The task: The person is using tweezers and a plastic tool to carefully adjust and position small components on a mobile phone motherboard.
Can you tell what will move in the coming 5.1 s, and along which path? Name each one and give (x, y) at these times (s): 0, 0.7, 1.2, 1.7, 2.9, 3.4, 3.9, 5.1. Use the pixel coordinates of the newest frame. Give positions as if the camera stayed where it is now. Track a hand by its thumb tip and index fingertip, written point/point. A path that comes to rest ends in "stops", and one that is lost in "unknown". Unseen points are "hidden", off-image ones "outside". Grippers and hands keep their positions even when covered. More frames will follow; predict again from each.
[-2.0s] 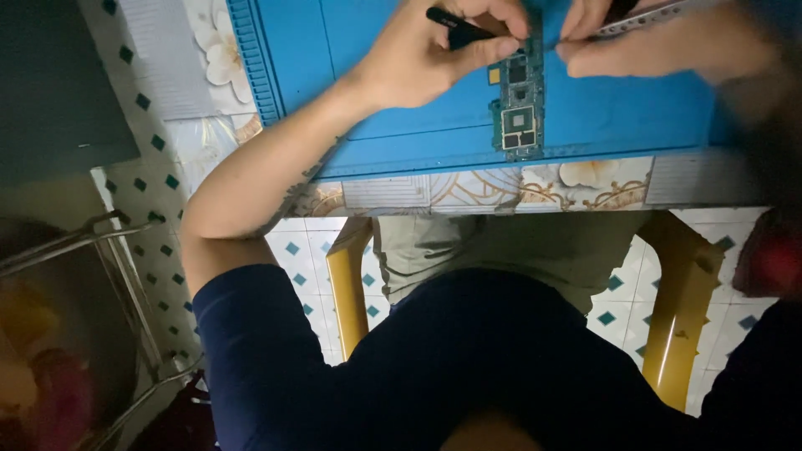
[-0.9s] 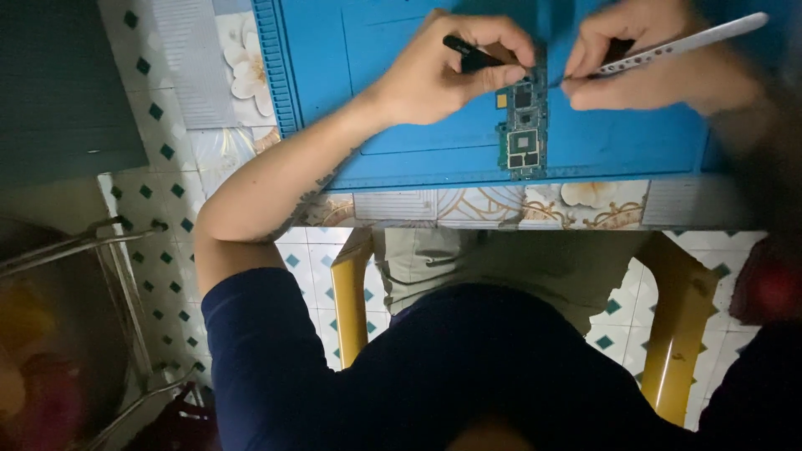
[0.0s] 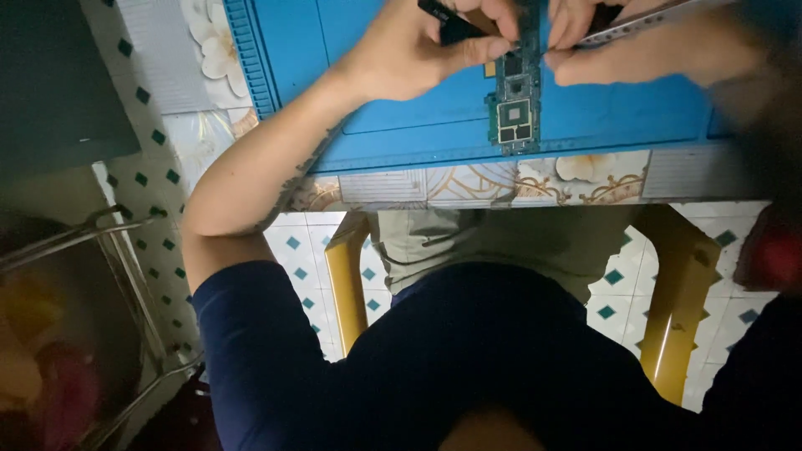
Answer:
silver perforated tweezers: (639, 23) (656, 13) (650, 19) (632, 24) (664, 18) (665, 9) stops
right hand: (553, 61)/(563, 42) (553, 59)/(560, 41) (543, 59)/(566, 45) (570, 66)/(564, 59) (560, 75)/(578, 50) stops

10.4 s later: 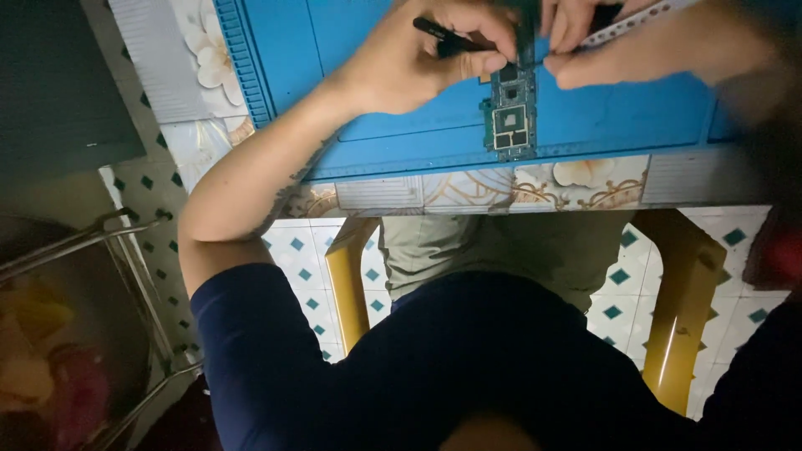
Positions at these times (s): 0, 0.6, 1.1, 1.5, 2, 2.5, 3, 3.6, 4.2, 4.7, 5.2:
silver perforated tweezers: (633, 21) (667, 2) (666, 6) (661, 12) (661, 5) (664, 6) (664, 9) stops
right hand: (553, 69)/(561, 49) (557, 76)/(577, 56) (555, 74)/(583, 54) (554, 79)/(582, 56) (553, 72)/(585, 53) (553, 75)/(584, 56) stops

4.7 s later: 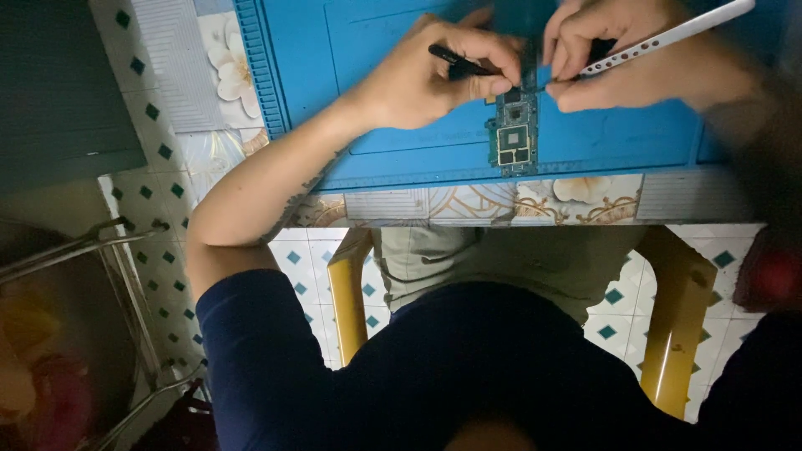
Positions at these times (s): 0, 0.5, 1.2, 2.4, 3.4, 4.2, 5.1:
black slim tool: (466, 64) (466, 63) (465, 65) (467, 54) (465, 67) (469, 92) (473, 92)
silver perforated tweezers: (650, 44) (649, 44) (642, 48) (645, 36) (659, 40) (642, 75) (640, 67)
left hand: (512, 89)/(515, 86) (509, 88)/(517, 85) (509, 89)/(515, 86) (510, 84)/(520, 78) (509, 85)/(516, 80) (516, 109)/(523, 103) (517, 112)/(523, 103)
right hand: (550, 97)/(579, 80) (553, 94)/(576, 82) (557, 96)/(569, 79) (563, 90)/(572, 67) (559, 89)/(578, 73) (546, 125)/(573, 113) (542, 117)/(576, 109)

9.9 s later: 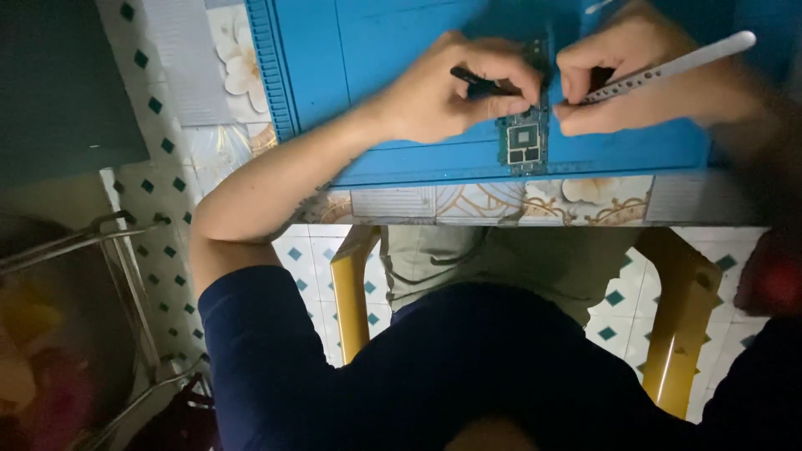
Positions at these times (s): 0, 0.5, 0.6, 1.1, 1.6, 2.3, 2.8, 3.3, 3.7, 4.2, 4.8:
black slim tool: (487, 85) (484, 89) (485, 84) (488, 87) (487, 85) (488, 87) (486, 86) (487, 87) (487, 85) (474, 78) (493, 108)
silver perforated tweezers: (655, 73) (650, 80) (651, 72) (650, 79) (655, 74) (653, 80) (651, 78) (650, 82) (658, 72) (645, 74) (651, 89)
left hand: (530, 112)/(538, 104) (527, 108)/(533, 103) (527, 108)/(534, 102) (529, 112)/(536, 103) (529, 111)/(536, 105) (530, 112)/(538, 104) (529, 112)/(535, 105) (530, 113)/(536, 107) (529, 113)/(535, 106) (521, 104)/(532, 98) (532, 135)/(537, 128)
right hand: (556, 124)/(588, 116) (552, 125)/(577, 117) (553, 123)/(578, 114) (551, 119)/(583, 111) (553, 119)/(584, 112) (550, 112)/(588, 108) (553, 113)/(585, 107) (550, 115)/(584, 110) (555, 116)/(583, 111) (577, 125)/(580, 106) (568, 150)/(588, 141)

